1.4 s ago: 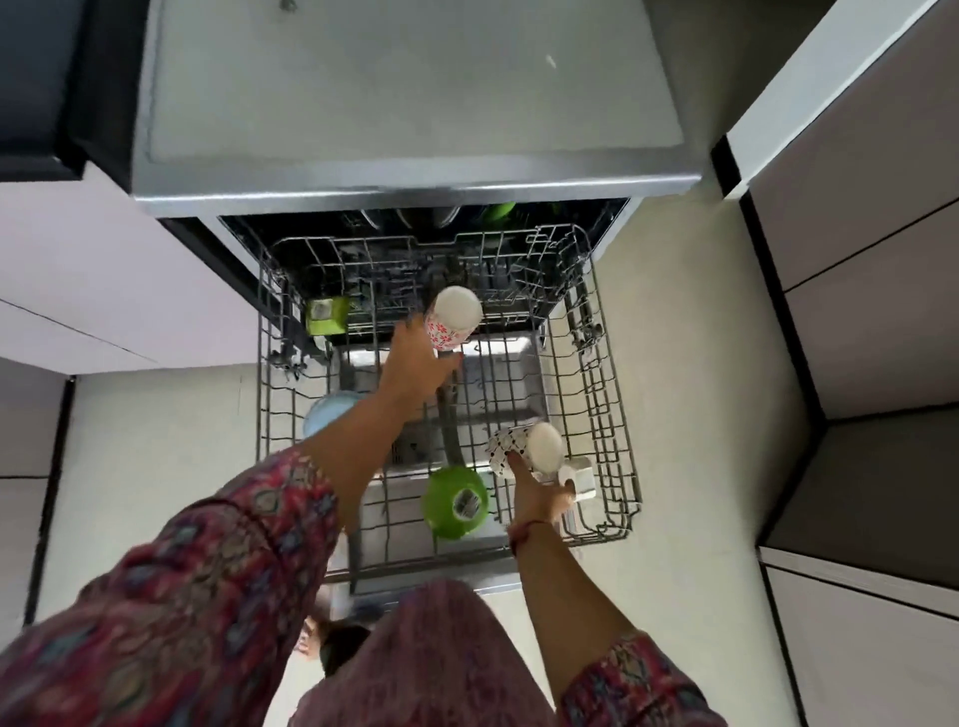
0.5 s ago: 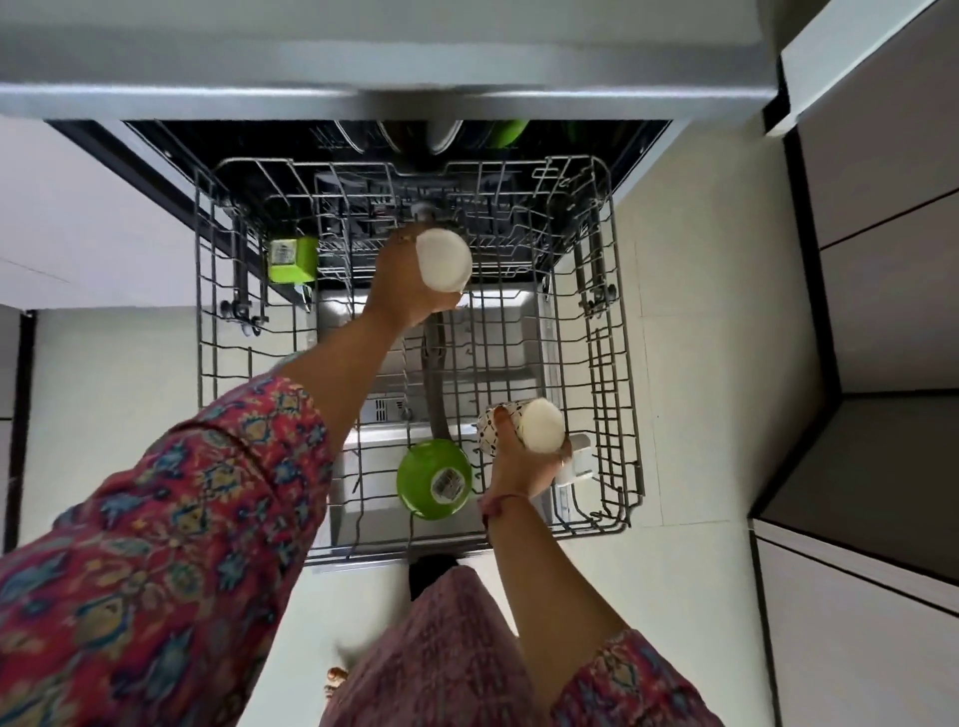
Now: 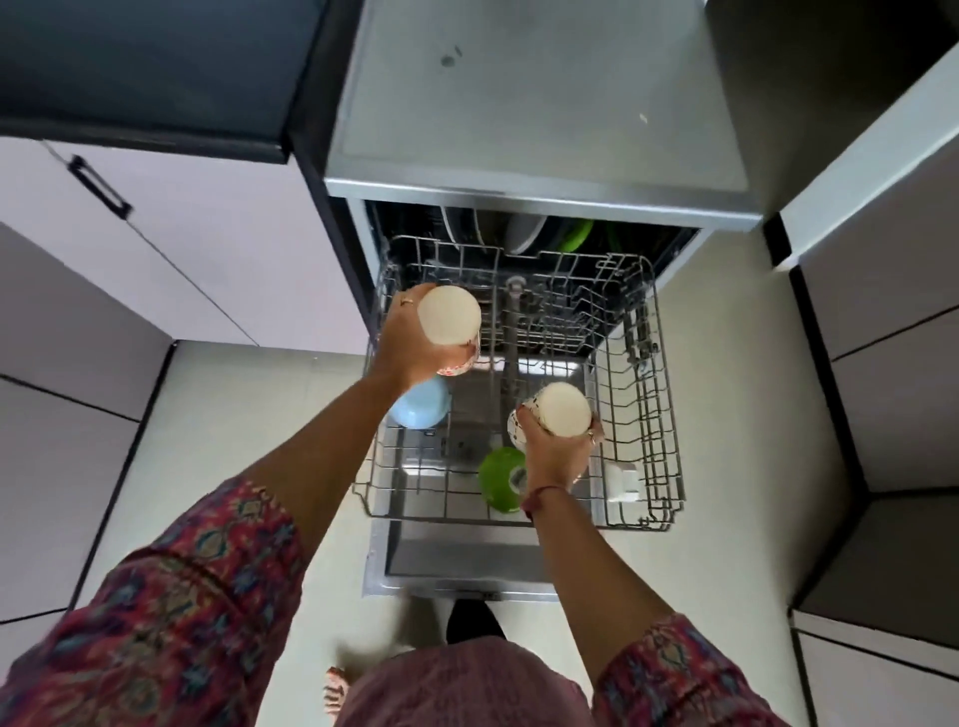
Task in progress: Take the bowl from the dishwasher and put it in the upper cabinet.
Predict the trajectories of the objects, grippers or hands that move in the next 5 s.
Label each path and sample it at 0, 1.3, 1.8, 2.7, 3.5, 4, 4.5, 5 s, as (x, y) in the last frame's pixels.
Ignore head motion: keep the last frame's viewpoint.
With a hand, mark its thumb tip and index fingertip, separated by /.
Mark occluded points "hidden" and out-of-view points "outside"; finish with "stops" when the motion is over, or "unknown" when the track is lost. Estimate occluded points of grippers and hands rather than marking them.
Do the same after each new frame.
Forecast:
white mug with red flowers: (450, 324) outside outside outside outside stops
white mug with black diamond pattern: (551, 417) outside outside outside stops
left hand: (473, 348)/(430, 287) outside outside outside outside unknown
right hand: (519, 406)/(586, 412) outside outside outside outside unknown

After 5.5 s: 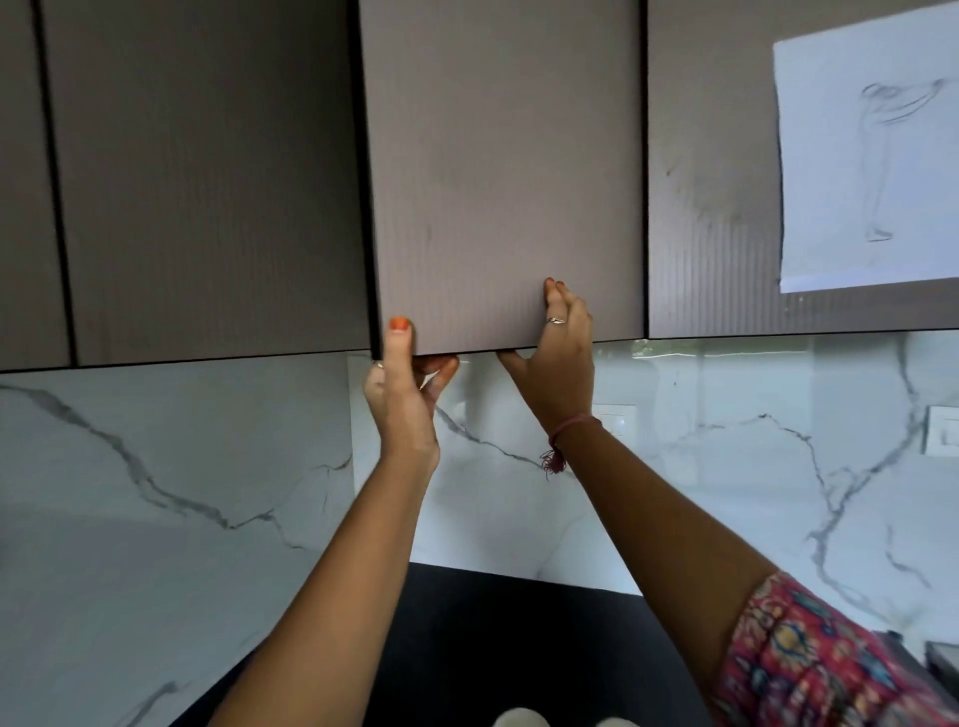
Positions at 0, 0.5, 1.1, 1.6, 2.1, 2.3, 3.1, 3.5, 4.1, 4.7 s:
white mug with red flowers: (520, 720) (520, 720) (520, 720) (520, 720) (520, 720) (520, 720) outside outside (463, 413) (447, 176)
white mug with black diamond pattern: (616, 722) (616, 722) (616, 722) (616, 722) (616, 722) (616, 722) outside outside (572, 422) (532, 167)
ribbed gray-brown cabinet door: (506, 120) outside (793, 10) (794, 66) (763, 259) stops
left hand: (403, 320)/(421, 333) (684, 348)/(655, 341) (696, 462)/(673, 427) (629, 493)/(620, 468) (609, 619)/(592, 585) (595, 711)/(555, 660) outside outside/(491, 704) (501, 413)/(469, 400) (486, 167)/(453, 165)
right hand: (499, 339)/(554, 283) (644, 338)/(677, 273) (820, 323)/(828, 360) (835, 327)/(850, 353) (707, 602)/(736, 568) outside/(699, 700) outside outside/(622, 710) (552, 434)/(578, 407) (512, 176)/(552, 155)

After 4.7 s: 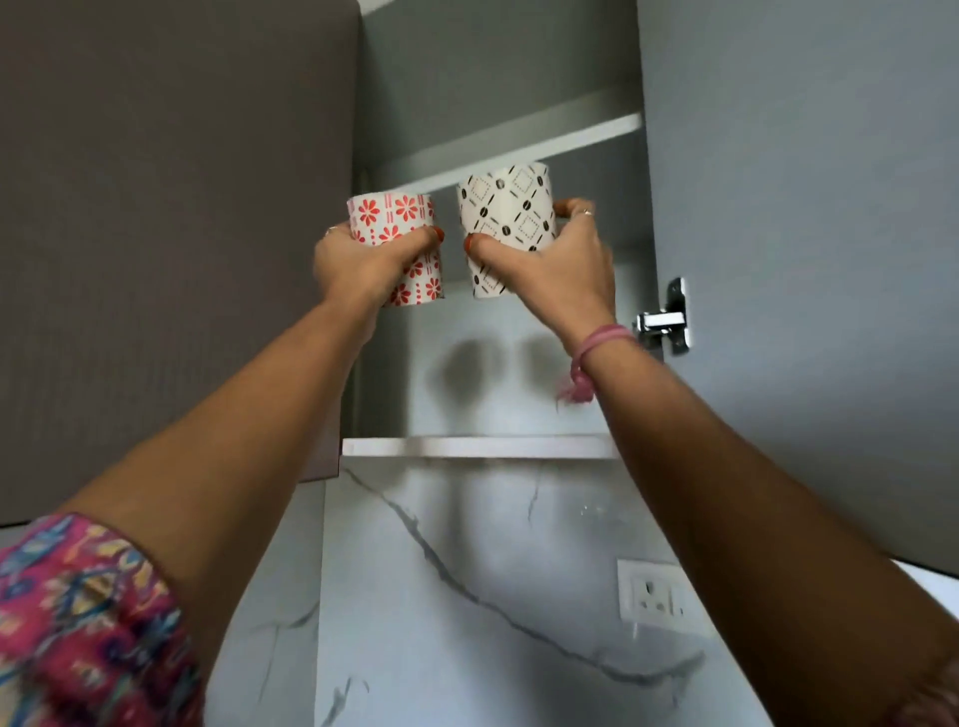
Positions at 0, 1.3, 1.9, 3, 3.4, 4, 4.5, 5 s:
white mug with red flowers: (397, 247) (458, 133) (461, 137) (457, 144) (457, 144) (457, 144) (457, 144) hidden
white mug with black diamond pattern: (508, 228) (517, 110) (514, 125) (527, 124) (527, 124) (527, 124) (527, 124) hidden
left hand: (439, 228)/(399, 230) (485, 122)/(436, 125) (487, 134)/(437, 134) (473, 236)/(417, 201) (470, 331)/(411, 286) unknown
right hand: (467, 235)/(536, 210) (494, 115)/(530, 98) (502, 144)/(512, 155) (515, 194)/(559, 139) (569, 289)/(626, 231) unknown

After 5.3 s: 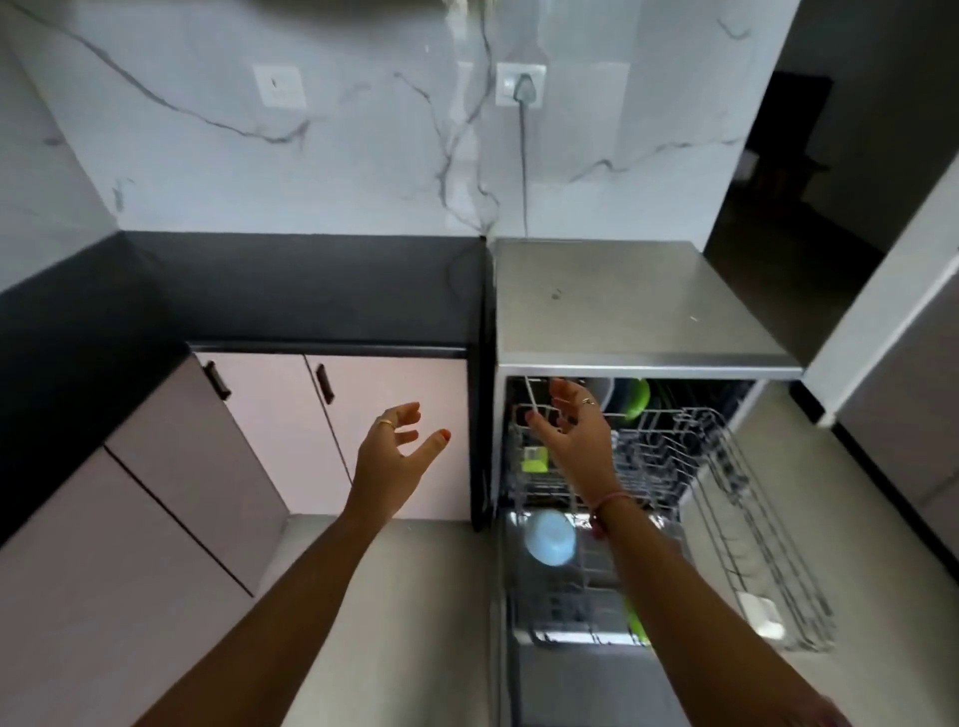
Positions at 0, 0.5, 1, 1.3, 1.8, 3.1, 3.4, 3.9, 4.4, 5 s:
light blue round bowl: (550, 537) (550, 537) (550, 537) (550, 537) (562, 539) (585, 515) (575, 522) (417, 460) (107, 307) outside
green round bowl: (637, 621) (637, 621) (637, 621) (637, 621) (657, 625) (671, 566) (662, 543) (542, 431) (284, 297) (147, 101)
left hand: (442, 430)/(418, 404) (619, 535)/(583, 513) (607, 545)/(576, 522) (589, 549)/(556, 517) (583, 555)/(550, 506) (612, 546)/(564, 479) (606, 564)/(547, 483) (455, 497)/(378, 408) (143, 335)/(70, 261) (23, 92)/outside
right hand: (529, 417)/(549, 386) (689, 527)/(698, 501) (679, 594)/(700, 565) (642, 608)/(679, 585) (626, 609)/(678, 601) (653, 578)/(701, 540) (649, 578)/(698, 523) (517, 477)/(570, 403) (229, 330)/(301, 263) (111, 127)/(154, 58)

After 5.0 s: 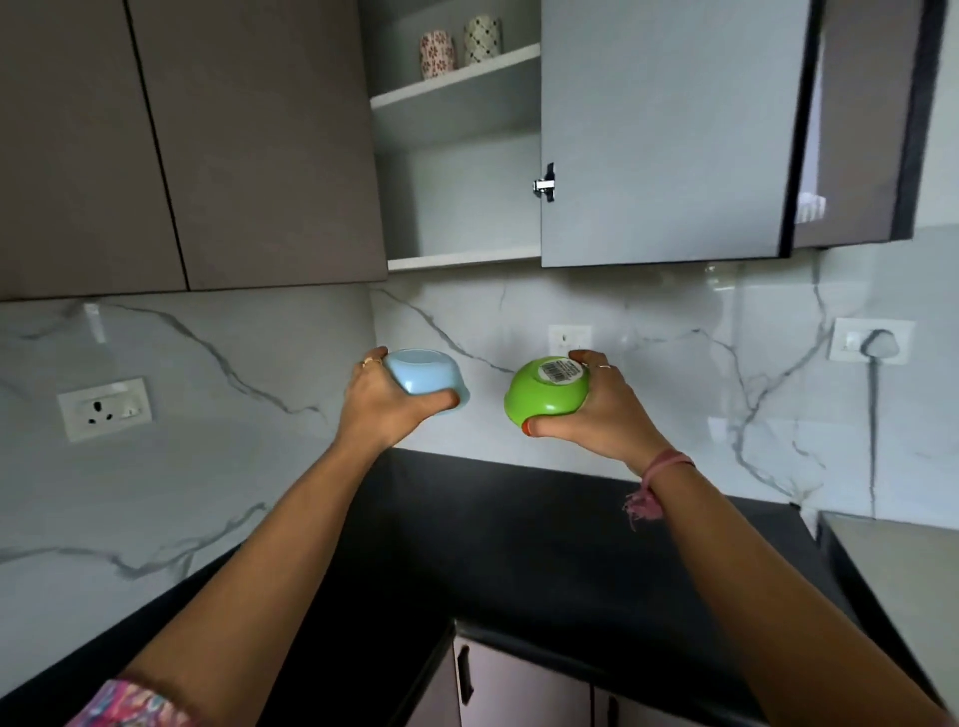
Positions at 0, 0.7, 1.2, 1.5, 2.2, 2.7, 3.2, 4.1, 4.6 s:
light blue round bowl: (424, 378) (417, 231) (421, 233) (414, 246) (417, 248) (412, 247) (412, 247) (412, 247) hidden
green round bowl: (545, 391) (470, 243) (462, 230) (452, 237) (449, 245) (453, 243) (453, 243) (453, 243) hidden
left hand: (457, 394)/(387, 345) (436, 232)/(398, 225) (437, 237)/(404, 228) (426, 245)/(395, 239) (408, 229)/(394, 214) (439, 279)/(434, 264) (494, 342)/(488, 322) outside/(715, 671) outside
right hand: (524, 428)/(565, 353) (456, 261)/(479, 224) (450, 236)/(471, 231) (442, 242)/(459, 240) (436, 239)/(464, 241) (477, 255)/(484, 240) (542, 321)/(550, 300) (879, 726)/(871, 661) outside

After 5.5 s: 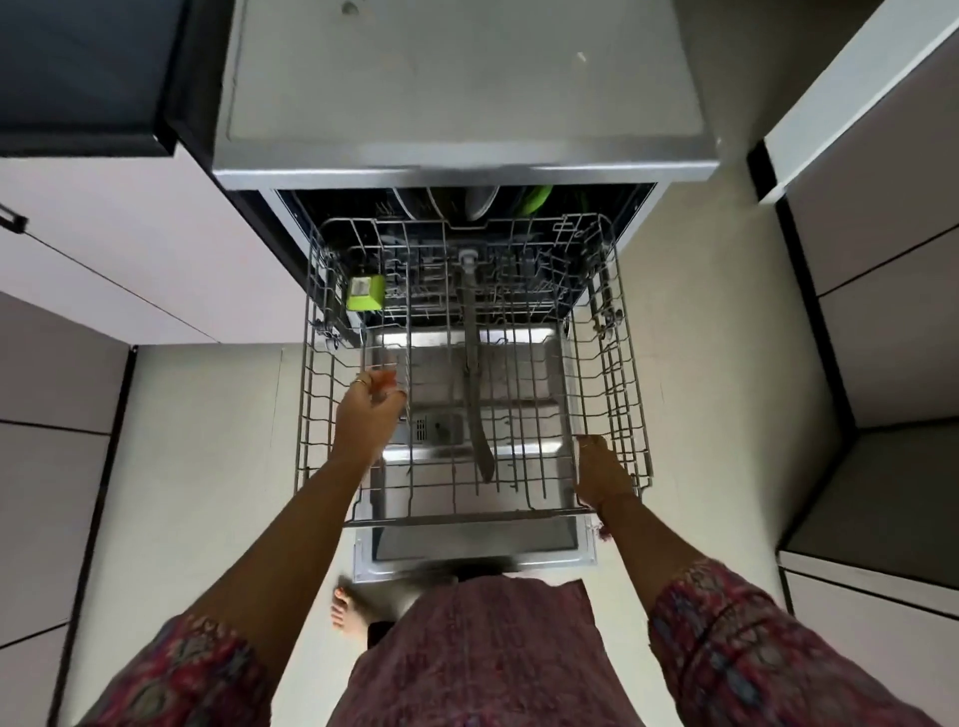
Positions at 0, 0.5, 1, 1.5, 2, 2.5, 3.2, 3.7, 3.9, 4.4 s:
small white square bowl: hidden hidden (548, 411) (393, 362) (332, 339) (361, 359) (264, 359) outside hidden hidden
small green square bowl: (364, 292) (364, 292) (364, 292) (364, 292) (364, 292) (365, 293) (339, 272) outside outside hidden
left hand: (400, 390)/(397, 375) (448, 388)/(449, 373) (475, 403)/(464, 386) (421, 380)/(378, 332) (367, 359)/(334, 322) (378, 376)/(351, 339) (325, 392)/(281, 333) outside outside unknown
right hand: (585, 478)/(582, 438) (590, 448)/(582, 425) (532, 438)/(544, 385) (399, 403)/(395, 333) (387, 324)/(390, 283) (367, 311)/(371, 274) (345, 304)/(350, 242) outside outside unknown

